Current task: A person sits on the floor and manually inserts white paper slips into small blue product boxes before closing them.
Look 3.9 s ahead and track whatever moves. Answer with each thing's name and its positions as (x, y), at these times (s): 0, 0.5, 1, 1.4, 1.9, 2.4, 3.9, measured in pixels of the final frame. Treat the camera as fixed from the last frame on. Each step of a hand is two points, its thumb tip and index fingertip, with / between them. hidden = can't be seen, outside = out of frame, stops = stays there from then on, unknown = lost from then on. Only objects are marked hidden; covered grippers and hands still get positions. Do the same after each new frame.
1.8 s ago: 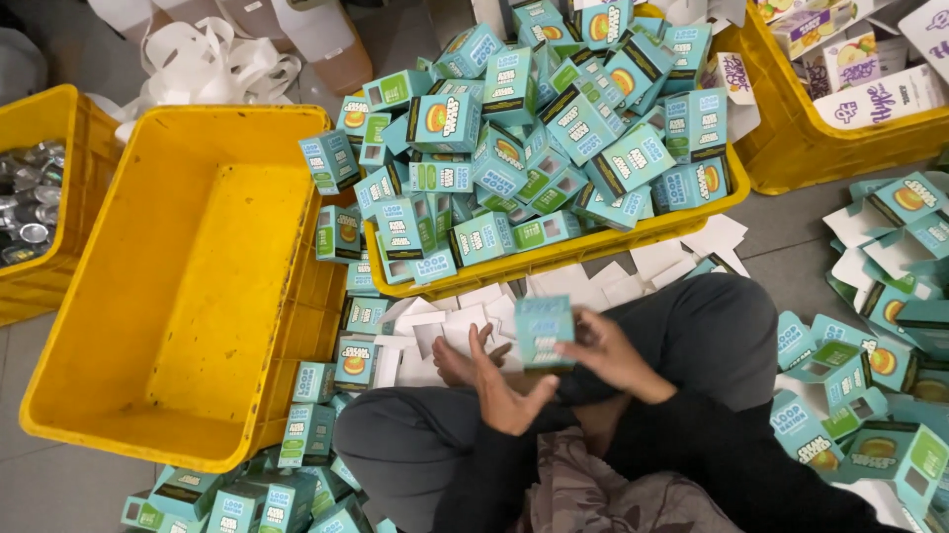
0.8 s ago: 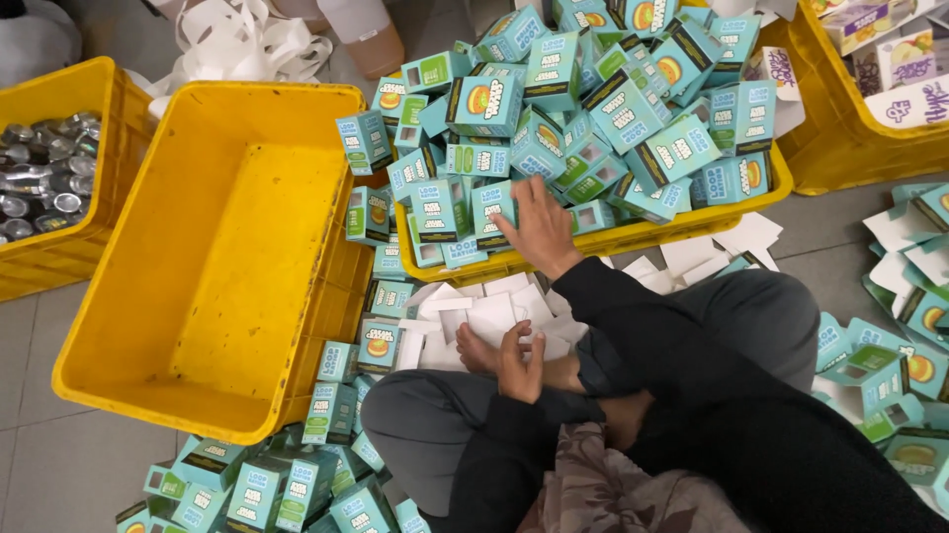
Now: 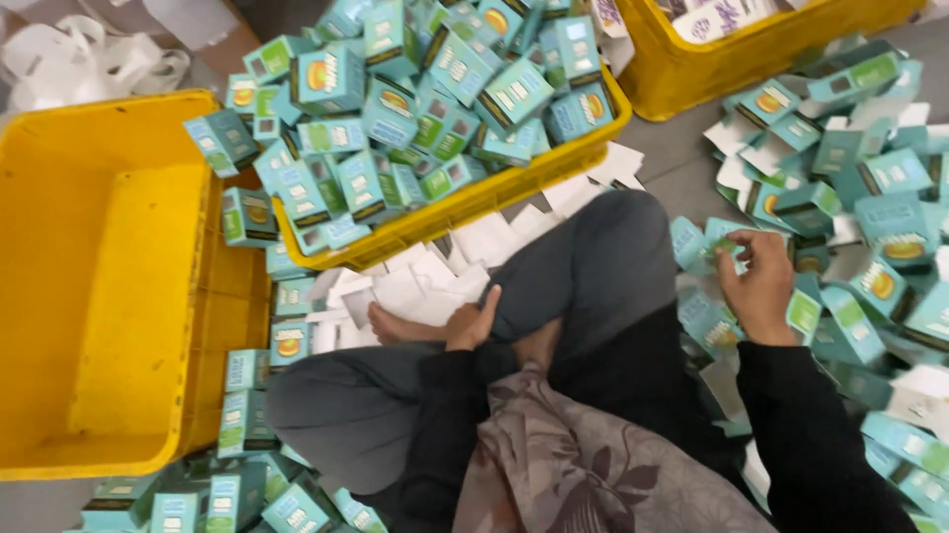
small blue product box: hidden hidden (711, 203) (555, 221) (447, 277) (373, 276) (393, 273)
white paper slip: hidden hidden hidden hidden hidden (471, 237) (573, 203)
left hand: (497, 291)/(479, 318) (495, 305)/(478, 333) (503, 304)/(486, 327) (507, 302)/(464, 259) (471, 288)/(446, 280) (407, 277)/(356, 274) (418, 284)/(373, 270)
right hand: (725, 254)/(734, 239) (678, 273)/(701, 218) (698, 211)/(739, 174) (555, 252)/(564, 157) (468, 272)/(467, 228) (480, 245)/(475, 225) (595, 219)/(572, 181)

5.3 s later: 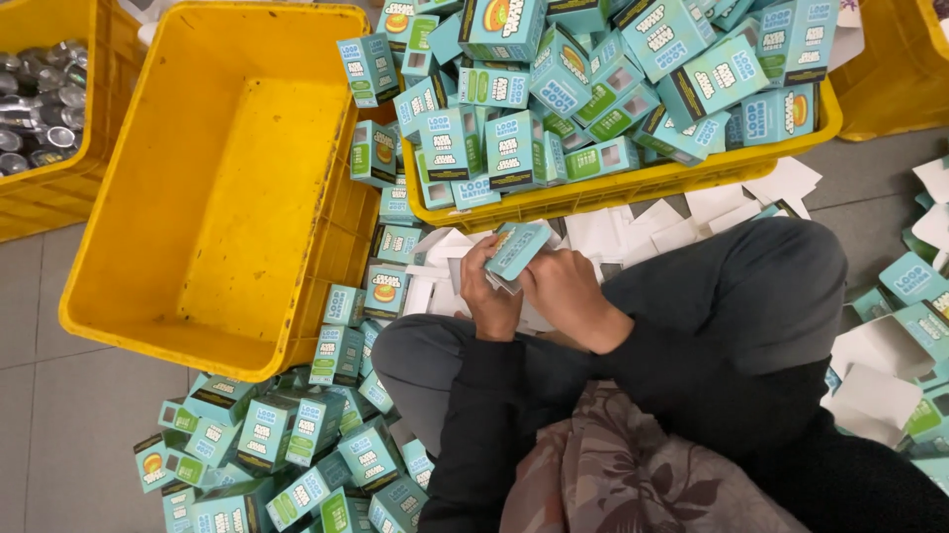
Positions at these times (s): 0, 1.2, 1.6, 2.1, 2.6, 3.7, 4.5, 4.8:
small blue product box: (516, 255) (580, 322) (576, 295) (585, 291) (580, 298) (572, 297) stops
left hand: (520, 254)/(496, 254) (593, 329)/(565, 292) (591, 310)/(522, 260) (606, 306)/(538, 246) (584, 299)/(535, 252) (577, 298)/(537, 271) (600, 305)/(533, 273) (597, 300)/(534, 267)
right hand: (522, 263)/(535, 281) (608, 317)/(606, 303) (619, 301)/(621, 286) (616, 261)/(610, 240) (612, 256)/(593, 255) (601, 284)/(616, 247) (635, 264)/(622, 269) (623, 270)/(614, 270)

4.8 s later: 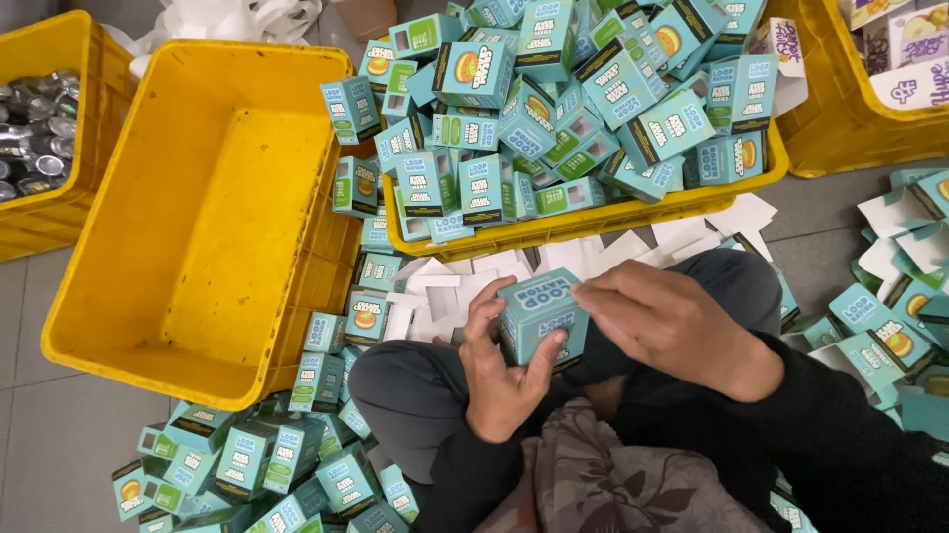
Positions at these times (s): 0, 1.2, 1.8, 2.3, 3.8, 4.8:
small blue product box: (543, 318) (532, 323) (556, 49) (553, 64) stops
small blue product box: hidden hidden hidden hidden (887, 209) (503, 286)
left hand: (561, 328)/(502, 295) (537, 325)/(519, 304) (440, 294)/(428, 275) (446, 290)/(440, 272) (491, 283)/(474, 263) (507, 308)/(491, 287)
right hand: (584, 299)/(577, 300) (558, 328)/(537, 299) (573, 46)/(566, 2) (567, 119)/(557, 70) (879, 242)/(921, 211) (570, 260)/(589, 248)

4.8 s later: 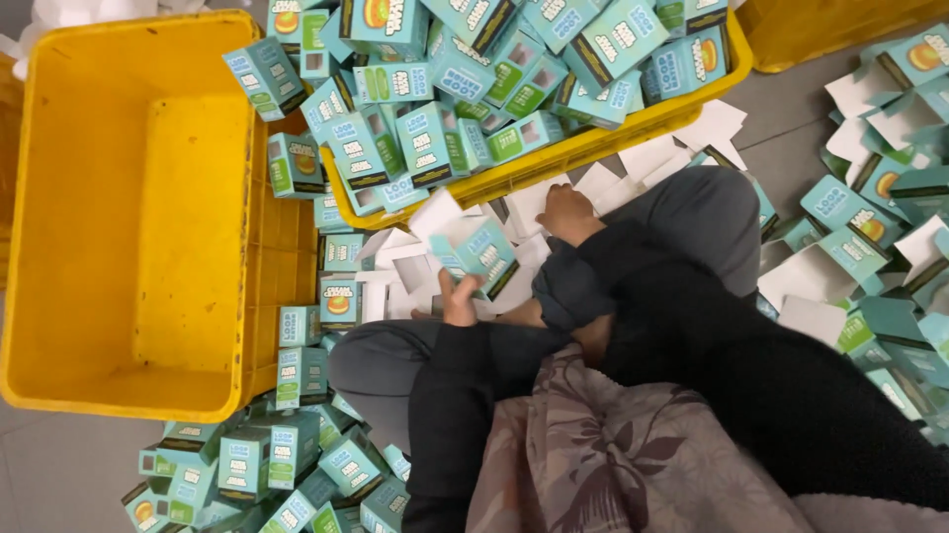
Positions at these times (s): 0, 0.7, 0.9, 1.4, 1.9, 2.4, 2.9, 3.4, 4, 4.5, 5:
small blue product box: (474, 255) (464, 257) (472, 258) (478, 259) (491, 252) (483, 250) (485, 250) (506, 252) (496, 246) (481, 247) (483, 245)
white paper slip: (534, 207) (565, 185) (668, 156) (712, 195) (559, 303) (561, 280) (537, 307) (517, 341) (516, 239) (499, 249) hidden
left hand: (482, 277)/(463, 257) (465, 287)/(451, 246) (466, 283)/(457, 240) (477, 282)/(462, 237) (496, 285)/(479, 243) (492, 287)/(471, 240) (487, 274)/(472, 233) (507, 274)/(493, 232) (505, 273)/(482, 235) (496, 260)/(469, 234) (494, 258)/(467, 237)
right hand: (539, 214)/(557, 199) (589, 169)/(587, 165) (697, 137)/(686, 119) (714, 227)/(713, 178) (583, 325)/(517, 260) (583, 302)/(518, 237) (558, 325)/(506, 236) (534, 360)/(481, 297) (538, 254)/(517, 238) (498, 260)/(483, 232) (492, 243)/(504, 263)

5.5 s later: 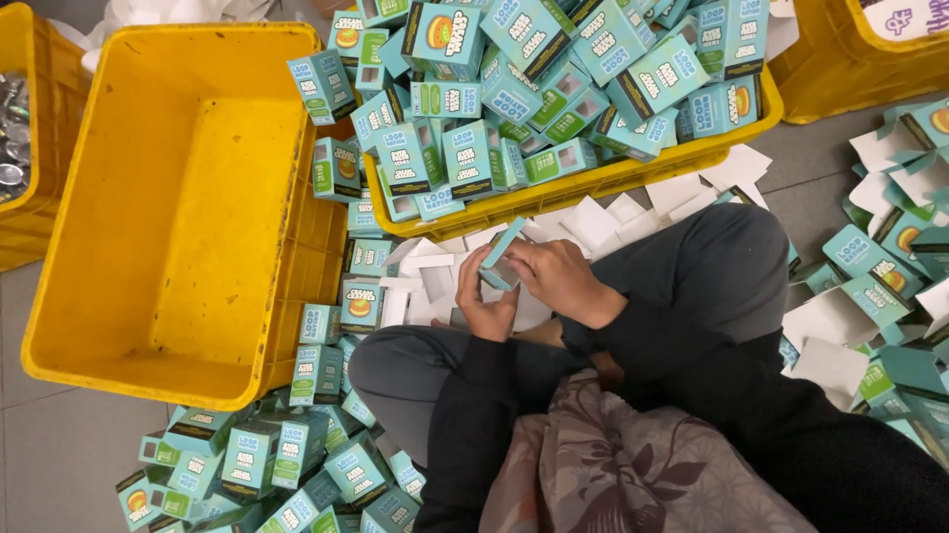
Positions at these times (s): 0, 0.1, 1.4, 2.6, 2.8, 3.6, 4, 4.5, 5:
small blue product box: (504, 258) (506, 259) (555, 312) (532, 289) (530, 289) (536, 293) (552, 295) outside outside
left hand: (518, 272)/(490, 250) (521, 273)/(492, 251) (555, 319)/(526, 266) (573, 309)/(461, 253) (572, 305)/(456, 254) (561, 296)/(510, 253) (575, 303)/(520, 256) (419, 280)/(405, 264) (423, 280)/(407, 266)
right hand: (511, 258)/(513, 268) (514, 259)/(512, 271) (566, 288)/(563, 274) (541, 255)/(535, 246) (552, 256)/(528, 249) (542, 280)/(533, 246) (560, 290)/(548, 239) outside outside

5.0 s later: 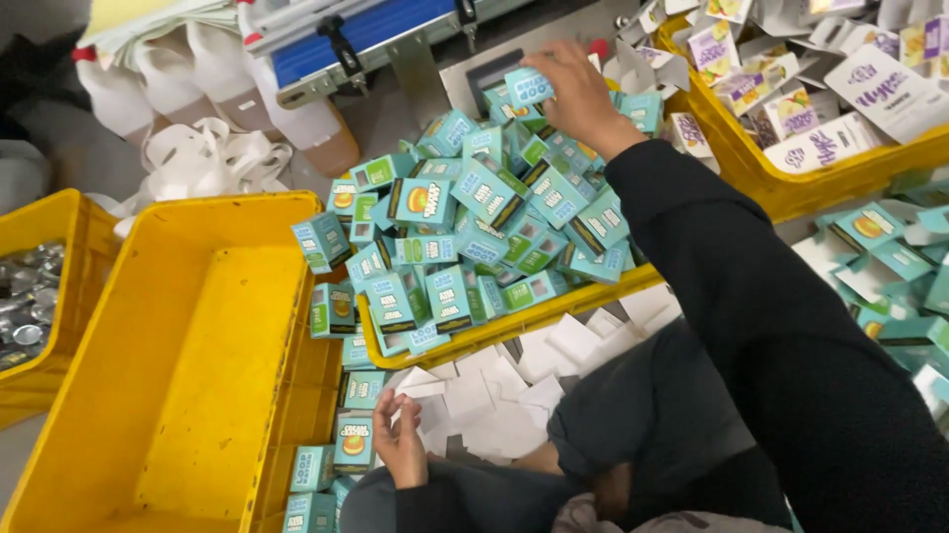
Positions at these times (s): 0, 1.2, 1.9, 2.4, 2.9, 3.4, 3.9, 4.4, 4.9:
small blue product box: (526, 95) (549, 111) hidden hidden hidden hidden hidden hidden hidden
small blue product box: hidden hidden hidden (826, 277) (491, 432) (426, 396) (416, 382) (424, 400) (411, 408)
white paper slip: hidden hidden hidden hidden hidden hidden (550, 370) (428, 394) hidden
left hand: (407, 405)/(392, 392) (413, 407)/(397, 393) (473, 441)/(448, 424) (509, 447)/(485, 423) (529, 449)/(492, 413) (461, 412)/(430, 402) (445, 412)/(412, 383) (446, 416)/(418, 382) (437, 402)/(408, 392)
right hand: (557, 96)/(526, 62) (808, 290)/(810, 266) (726, 317)/(736, 291) (823, 252)/(910, 232) (517, 399)/(509, 356) (566, 368)/(586, 323) (558, 384)/(551, 355) (445, 393)/(419, 407) (421, 409)/(430, 409)

